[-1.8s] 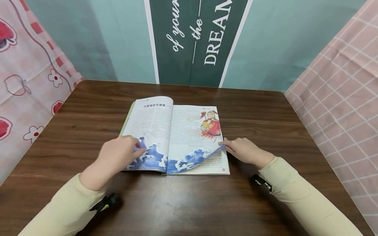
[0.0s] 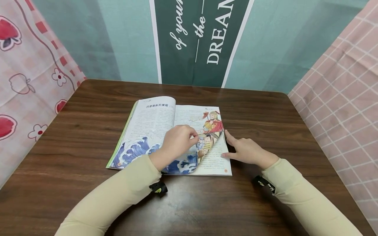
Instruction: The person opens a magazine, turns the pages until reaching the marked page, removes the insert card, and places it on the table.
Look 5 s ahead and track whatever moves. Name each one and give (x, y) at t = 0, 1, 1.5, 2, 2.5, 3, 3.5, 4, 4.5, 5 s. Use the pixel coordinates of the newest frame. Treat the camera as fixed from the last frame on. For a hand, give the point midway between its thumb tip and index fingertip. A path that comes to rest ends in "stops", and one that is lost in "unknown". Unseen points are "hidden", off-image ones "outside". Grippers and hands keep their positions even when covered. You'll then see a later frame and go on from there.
left hand: (201, 138) (129, 152) (116, 163) (126, 151) (154, 143) (202, 142) (222, 146) (218, 143) (193, 141) (149, 144)
right hand: (228, 144) (227, 156) (227, 157) (227, 159) (227, 152) (226, 149) (227, 149) (225, 145) (227, 144) (228, 152)

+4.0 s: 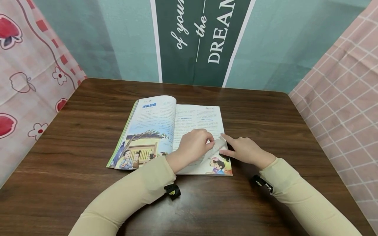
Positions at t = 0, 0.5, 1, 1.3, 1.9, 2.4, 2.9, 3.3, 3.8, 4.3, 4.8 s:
left hand: (218, 143) (193, 141) (148, 144) (130, 153) (118, 161) (113, 160) (114, 164) (120, 156) (185, 144) (221, 147) (223, 143)
right hand: (226, 145) (227, 144) (228, 152) (227, 154) (228, 156) (228, 158) (227, 158) (230, 149) (226, 149) stops

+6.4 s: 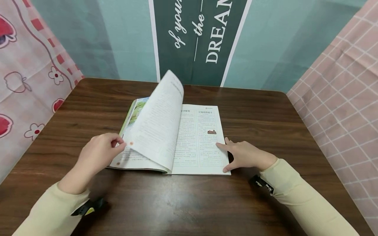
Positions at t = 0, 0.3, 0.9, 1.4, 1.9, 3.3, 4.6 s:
left hand: (125, 146) (111, 158) (109, 166) (151, 145) (201, 140) (204, 137) (113, 159)
right hand: (224, 159) (224, 159) (223, 156) (225, 149) (222, 149) (224, 141) (226, 159)

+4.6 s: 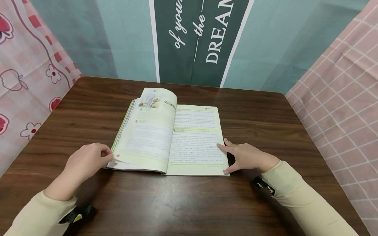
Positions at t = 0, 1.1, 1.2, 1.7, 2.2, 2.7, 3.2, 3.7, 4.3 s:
left hand: (112, 159) (140, 139) (151, 139) (215, 143) (228, 146) (226, 143) (200, 128) (152, 128) (113, 150)
right hand: (225, 160) (224, 155) (225, 152) (224, 150) (226, 148) (222, 144) (225, 142) (222, 150) (222, 153)

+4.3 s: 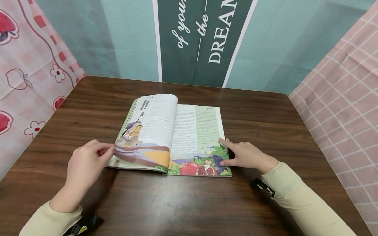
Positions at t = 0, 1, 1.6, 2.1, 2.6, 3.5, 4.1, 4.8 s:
left hand: (115, 149) (118, 156) (135, 150) (147, 149) (191, 141) (230, 148) (230, 150) (213, 145)
right hand: (224, 154) (225, 158) (226, 162) (226, 153) (227, 150) (228, 149) (227, 150) (227, 145)

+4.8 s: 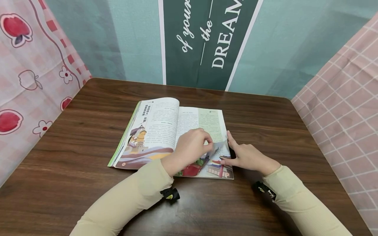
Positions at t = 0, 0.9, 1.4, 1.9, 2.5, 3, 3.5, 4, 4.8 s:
left hand: (215, 147) (144, 141) (117, 158) (115, 166) (126, 153) (149, 148) (201, 139) (230, 149) (225, 146)
right hand: (229, 147) (228, 159) (228, 161) (229, 163) (229, 164) (231, 154) (229, 153) (229, 153) (227, 149)

